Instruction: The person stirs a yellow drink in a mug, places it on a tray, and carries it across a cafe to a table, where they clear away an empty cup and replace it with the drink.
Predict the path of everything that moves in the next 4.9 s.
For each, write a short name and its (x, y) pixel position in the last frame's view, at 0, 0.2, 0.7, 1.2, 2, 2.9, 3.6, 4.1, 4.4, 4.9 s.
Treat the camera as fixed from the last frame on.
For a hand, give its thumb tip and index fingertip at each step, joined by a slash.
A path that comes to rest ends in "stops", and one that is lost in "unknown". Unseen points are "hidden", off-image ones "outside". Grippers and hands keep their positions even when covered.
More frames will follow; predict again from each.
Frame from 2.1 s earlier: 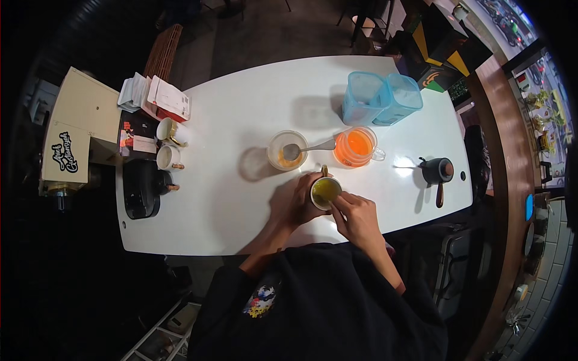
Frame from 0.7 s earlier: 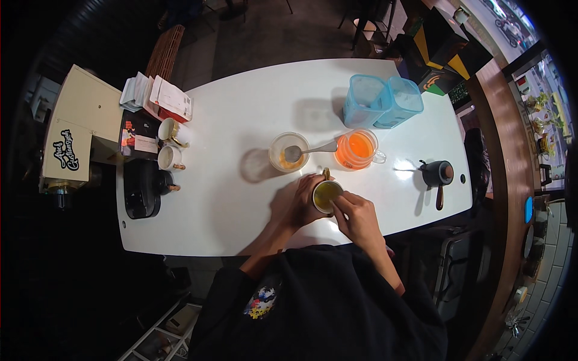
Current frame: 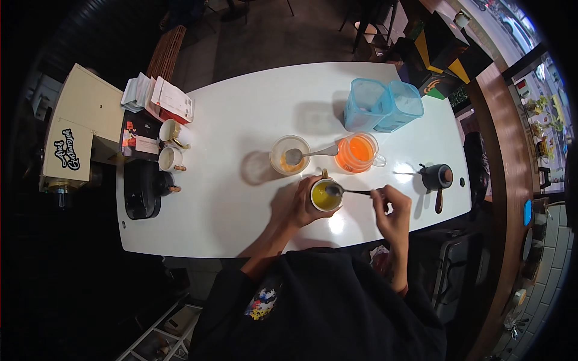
metal stirring spoon: (352, 191) (375, 166) (367, 155) stops
round dark brown serving tray: hidden hidden hidden hidden hidden outside outside outside (287, 326) (300, 264)
left hand: (335, 210)/(325, 179) (337, 209)/(325, 178) (336, 209)/(326, 180) (338, 210)/(328, 181) (340, 211)/(323, 174) (286, 321)/(283, 312) outside/(324, 359) outside (289, 352)/(284, 340) (289, 310)/(289, 293)
right hand: (373, 193)/(375, 200) (404, 172)/(398, 182) (379, 153)/(380, 169) (376, 166)/(375, 178) (333, 213)/(339, 184) (296, 284)/(306, 283) (288, 353)/(288, 350) (285, 339)/(287, 341) (320, 294)/(314, 294) (348, 213)/(350, 193)

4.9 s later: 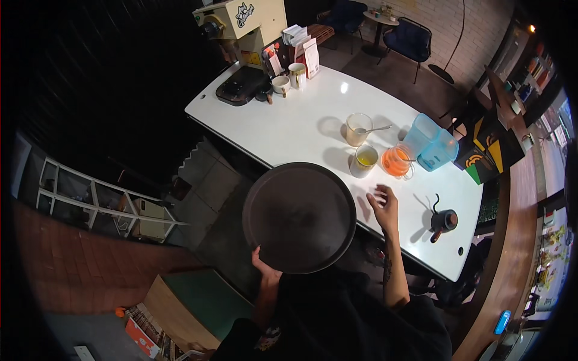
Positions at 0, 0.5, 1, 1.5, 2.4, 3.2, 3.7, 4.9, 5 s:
white mug with gold handle: (364, 161) (365, 159) (277, 152) (184, 147) (179, 102) (189, 75) (209, 48) (291, 20) (307, 19)
round dark brown serving tray: (299, 218) (298, 212) (278, 193) (223, 179) (182, 109) (187, 81) (210, 54) (290, 24) (306, 23)
left hand: (256, 247)/(269, 235) (254, 241)/(264, 230) (237, 223)/(246, 216) (190, 214)/(198, 206) (162, 135)/(169, 131) (180, 84)/(185, 91) (203, 54)/(208, 57) (291, 23)/(295, 28) (306, 22)/(309, 27)
right hand: (366, 196)/(376, 187) (352, 168)/(369, 154) (282, 175)/(295, 154) (199, 175)/(206, 146) (212, 93)/(217, 94) (206, 86)/(212, 86) (226, 65)/(230, 66) (296, 41)/(295, 43) (311, 39)/(311, 41)

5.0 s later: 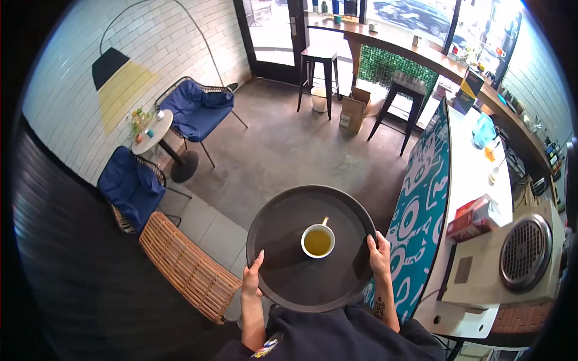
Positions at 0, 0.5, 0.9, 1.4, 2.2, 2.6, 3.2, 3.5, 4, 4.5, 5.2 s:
white mug with gold handle: (318, 242) (313, 154) (314, 104) (325, 73) (342, 40) (347, 40) (350, 43) (351, 43) (350, 43) (352, 40) (342, 39)
round dark brown serving tray: (312, 248) (308, 158) (307, 107) (319, 76) (338, 43) (342, 41) (348, 45) (348, 45) (349, 45) (349, 42) (339, 42)
left hand: (261, 253)/(264, 248) (262, 163)/(268, 163) (270, 108)/(274, 109) (285, 74)/(291, 76) (312, 43)/(318, 43) (316, 40)/(321, 41) (323, 40)/(328, 40) (324, 41)/(329, 41) (323, 40)/(329, 41) (325, 38)/(330, 39) (315, 40)/(322, 39)
right hand: (369, 235)/(365, 236) (356, 151)/(354, 153) (348, 106)/(346, 110) (352, 79)/(351, 80) (364, 45)/(365, 45) (367, 45)/(371, 47) (374, 36)/(382, 33) (373, 36)/(379, 33) (375, 36)/(381, 31) (376, 37)/(382, 34) (345, 26)/(349, 23)

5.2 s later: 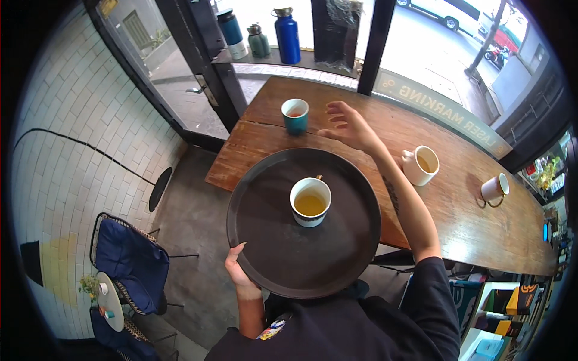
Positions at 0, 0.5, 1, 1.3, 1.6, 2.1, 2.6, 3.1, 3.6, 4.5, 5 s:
white mug with gold handle: (310, 201) (307, 200) (305, 197) (305, 198) (303, 196) (284, 111) stops
round dark brown serving tray: (303, 223) (297, 220) (298, 217) (295, 218) (297, 217) (298, 215) (300, 216) (304, 218) (302, 231) (233, 293) (233, 303)
teal cup with white interior: (295, 116) (308, 117) (356, 132) (343, 128) (343, 128) (343, 128) (343, 128) (348, 130) (353, 151) (207, 294) (229, 245)
left hand: (235, 246)/(251, 239) (230, 240)/(245, 233) (230, 234)/(245, 226) (229, 235)/(243, 228) (231, 235)/(245, 229) (235, 233)/(249, 230) (234, 232)/(249, 229) (229, 230)/(248, 225) (232, 262)/(259, 249) (222, 342)/(218, 322) (221, 342)/(219, 327)
right hand: (321, 133)/(329, 106) (301, 128)/(310, 106) (347, 143)/(362, 116) (333, 157)/(349, 110) (308, 216)/(294, 168) (278, 124)/(292, 93) (288, 121)/(305, 82) (348, 142)/(364, 116) (350, 153)/(364, 132) (231, 299)/(218, 275) (244, 251)/(248, 238)

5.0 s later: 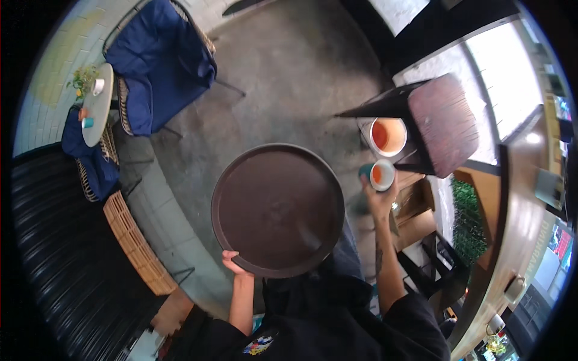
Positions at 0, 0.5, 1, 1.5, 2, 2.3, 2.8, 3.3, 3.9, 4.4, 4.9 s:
round dark brown serving tray: (278, 210) (294, 218) (303, 212) (298, 213) (232, 270) (201, 323) (194, 347) (183, 358) outside outside outside
teal cup with white interior: (378, 175) (369, 140) (378, 133) (330, 138) (215, 299) (196, 347) (200, 337) (189, 349) outside outside outside
left hand: (230, 254)/(237, 228) (253, 251)/(261, 235) (262, 246)/(271, 233) (271, 254)/(277, 240) (253, 295)/(249, 283) (245, 328)/(241, 323) (243, 345)/(235, 341) (230, 344)/(225, 341) outside outside outside
right hand: (363, 177)/(379, 167) (368, 140)/(380, 142) (383, 144)/(396, 137) (339, 148)/(351, 135) (245, 288)/(222, 272) (220, 332)/(195, 324) (166, 337)/(156, 334) (161, 336)/(167, 332) (163, 346)/(166, 342) outside outside

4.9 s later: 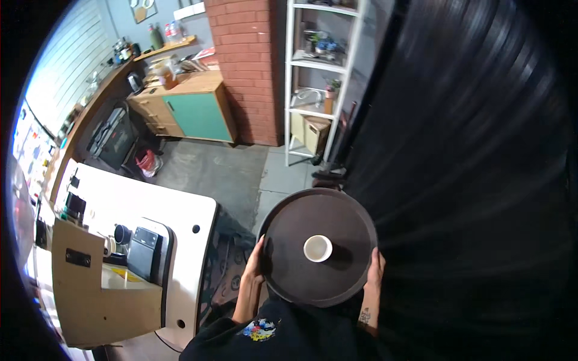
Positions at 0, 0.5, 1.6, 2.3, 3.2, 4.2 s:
round dark brown serving tray: (318, 247) (267, 153) (190, 89) (196, 84) (184, 75) hidden
teal cup with white interior: (317, 248) (283, 165) (200, 106) (207, 97) (163, 104) (136, 205)
left hand: (261, 237)/(272, 236) (235, 183)/(245, 180) (176, 118)/(183, 120) (185, 107)/(191, 112) (163, 102)/(159, 109) (134, 201)/(135, 213)
right hand: (376, 248)/(373, 246) (324, 142)/(318, 147) (225, 91)/(226, 96) (227, 88)/(228, 84) (164, 108)/(160, 104) (129, 201)/(124, 213)

